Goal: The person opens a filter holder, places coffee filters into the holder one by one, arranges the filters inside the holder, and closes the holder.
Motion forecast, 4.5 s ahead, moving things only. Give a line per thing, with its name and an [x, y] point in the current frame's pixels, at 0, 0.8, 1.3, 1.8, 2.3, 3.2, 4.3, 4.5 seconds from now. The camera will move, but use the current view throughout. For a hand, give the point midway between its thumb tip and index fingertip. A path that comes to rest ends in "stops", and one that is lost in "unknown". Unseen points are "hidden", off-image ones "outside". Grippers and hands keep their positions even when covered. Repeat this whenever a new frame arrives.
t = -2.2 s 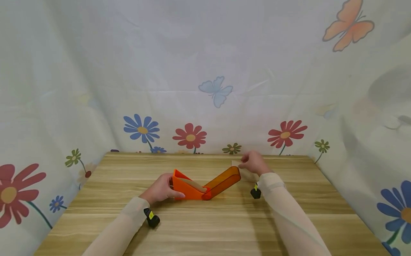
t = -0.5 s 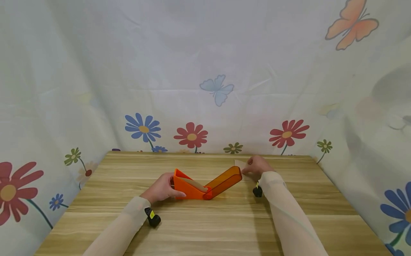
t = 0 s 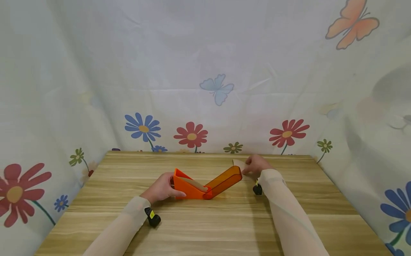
brown paper coffee filter: [243, 168] [244, 167] [244, 167] [244, 166] [245, 166] [249, 167] [246, 159] [244, 156]
right hand: [246, 167] [246, 166] [245, 165] [246, 167] [247, 167] [250, 164] [250, 158] [246, 156]

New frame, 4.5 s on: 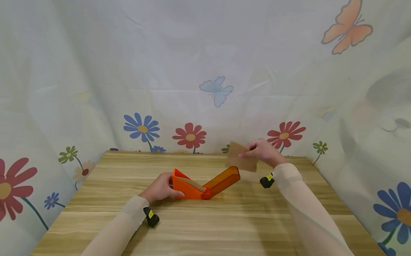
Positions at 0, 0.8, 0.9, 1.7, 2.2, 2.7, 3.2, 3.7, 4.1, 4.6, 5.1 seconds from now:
brown paper coffee filter: [241, 156] [223, 153] [220, 154] [207, 162] [204, 167] [200, 169] [196, 172] [193, 175] stops
right hand: [244, 156] [228, 154] [226, 155] [211, 161] [207, 166] [205, 169] [200, 173] [199, 175] [199, 174] [196, 173] [195, 174]

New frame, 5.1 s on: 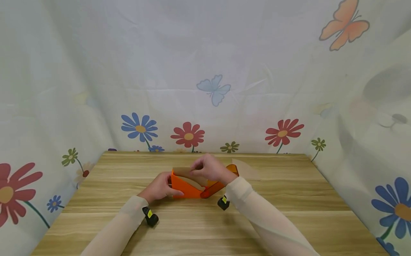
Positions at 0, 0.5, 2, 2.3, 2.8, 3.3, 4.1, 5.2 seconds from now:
right hand: [194, 173] [193, 177] [195, 180] [192, 183] [191, 181] [192, 183] [199, 170] [240, 159]

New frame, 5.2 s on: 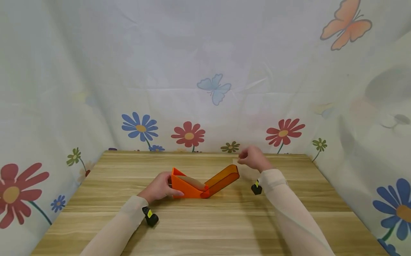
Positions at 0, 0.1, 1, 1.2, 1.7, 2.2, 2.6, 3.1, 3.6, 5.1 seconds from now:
right hand: [241, 159] [243, 160] [247, 169] [247, 170] [248, 171] [248, 172] [248, 170] [246, 166] [246, 168] [246, 164]

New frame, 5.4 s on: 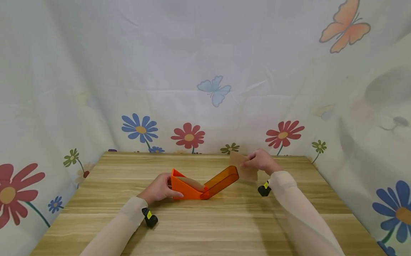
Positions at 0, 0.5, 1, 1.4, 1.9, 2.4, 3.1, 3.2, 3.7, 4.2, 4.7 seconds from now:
brown paper coffee filter: [243, 166] [240, 159] [229, 153] [218, 154] [208, 158] [203, 164] [197, 168] [197, 169] [195, 170] stops
right hand: [245, 165] [243, 159] [234, 154] [224, 155] [216, 159] [211, 165] [206, 168] [206, 168] [201, 171] stops

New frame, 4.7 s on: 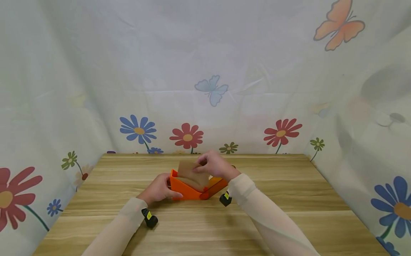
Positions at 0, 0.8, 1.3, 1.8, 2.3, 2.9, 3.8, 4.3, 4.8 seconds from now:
brown paper coffee filter: [193, 171] [191, 174] [191, 176] [189, 177] [189, 180] stops
right hand: [197, 170] [196, 174] [195, 176] [194, 178] [193, 181] [192, 183] [188, 182] [189, 181] [194, 172]

